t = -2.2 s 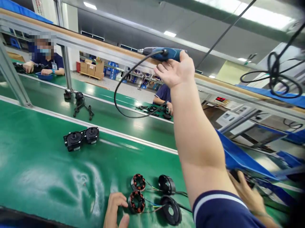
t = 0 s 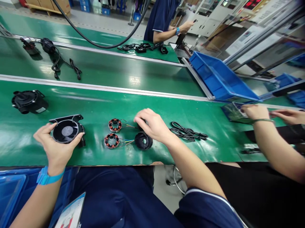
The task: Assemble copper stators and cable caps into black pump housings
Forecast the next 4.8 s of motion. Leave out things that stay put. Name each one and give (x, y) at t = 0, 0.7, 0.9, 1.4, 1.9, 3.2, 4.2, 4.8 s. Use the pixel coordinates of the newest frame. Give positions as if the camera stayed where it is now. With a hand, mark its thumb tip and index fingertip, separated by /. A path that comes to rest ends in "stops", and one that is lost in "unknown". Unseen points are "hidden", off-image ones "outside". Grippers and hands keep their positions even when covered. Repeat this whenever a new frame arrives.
black pump housing: (66, 130) (69, 134) (81, 140) (95, 141) (98, 139) hidden (91, 144) (90, 146)
copper stator with wired black cable cap: (143, 141) (125, 178) (116, 192) (86, 192) (92, 186) hidden (107, 121) (94, 130)
left hand: (82, 133)/(56, 122) (84, 136)/(60, 129) (94, 142)/(66, 135) (112, 145)/(77, 130) (110, 151)/(79, 128) unknown
right hand: (134, 120)/(134, 123) (123, 173)/(127, 177) (115, 203)/(121, 198) (77, 198)/(85, 194) (95, 156)/(95, 132) unknown

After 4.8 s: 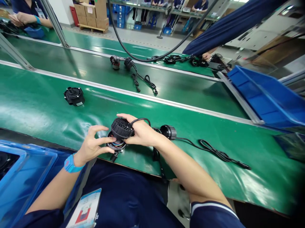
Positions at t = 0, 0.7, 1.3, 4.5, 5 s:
black pump housing: (117, 143) (115, 142) (114, 148) (259, 131) (259, 131)
copper stator with wired black cable cap: (122, 129) (116, 138) (115, 146) (274, 128) (274, 128)
pair of copper stators with cable caps: (126, 63) (126, 63) (126, 63) (167, 70) (170, 70)
left hand: (114, 149)/(114, 140) (117, 149)/(117, 110) (117, 154)/(116, 137) (155, 69)/(151, 65) (164, 66)/(160, 61)
right hand: (124, 140)/(116, 118) (119, 155)/(109, 129) (116, 162)/(116, 124) outside/(296, 147) unknown

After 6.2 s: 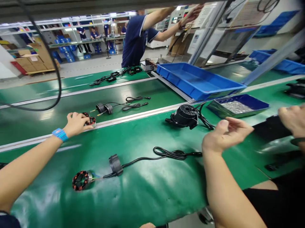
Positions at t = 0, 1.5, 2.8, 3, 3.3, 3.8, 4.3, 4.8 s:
black pump housing: hidden outside (51, 224) outside (66, 212) (20, 226) (75, 207) (66, 219)
copper stator with wired black cable cap: (116, 165) (110, 214) outside outside outside outside (104, 169) (88, 172)
pair of copper stators with cable caps: (102, 110) (79, 141) stops
left hand: (92, 127)/(89, 124) (13, 221)/outside outside/(35, 206) outside/(26, 221) (83, 218)/(57, 191) (46, 214)/outside (92, 214)/(74, 209) outside/(60, 223)
right hand: (222, 123)/(224, 121) (83, 205)/(86, 199) outside/(53, 213) outside outside/(62, 206) outside (60, 206)/(82, 168) (64, 205)/(65, 171)

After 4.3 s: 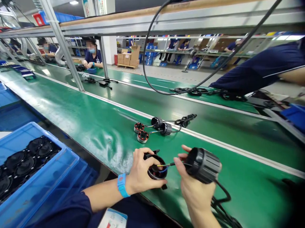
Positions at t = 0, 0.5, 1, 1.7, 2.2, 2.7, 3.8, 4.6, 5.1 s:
black pump housing: (156, 168) (155, 169) (152, 172) (154, 173) (159, 170) (159, 171) outside outside outside
copper stator with wired black cable cap: (203, 165) (179, 155) (163, 159) (164, 163) (160, 167) (163, 170) outside outside outside
left hand: (167, 184)/(158, 169) (159, 182)/(154, 168) (152, 182)/(148, 174) (149, 178)/(145, 171) (162, 180)/(167, 144) (160, 179)/(182, 161) outside outside outside
right hand: (175, 160)/(200, 151) (168, 161)/(172, 141) (160, 171)/(158, 146) (161, 177)/(159, 150) (156, 187)/(153, 153) (155, 182)/(160, 150) outside outside outside

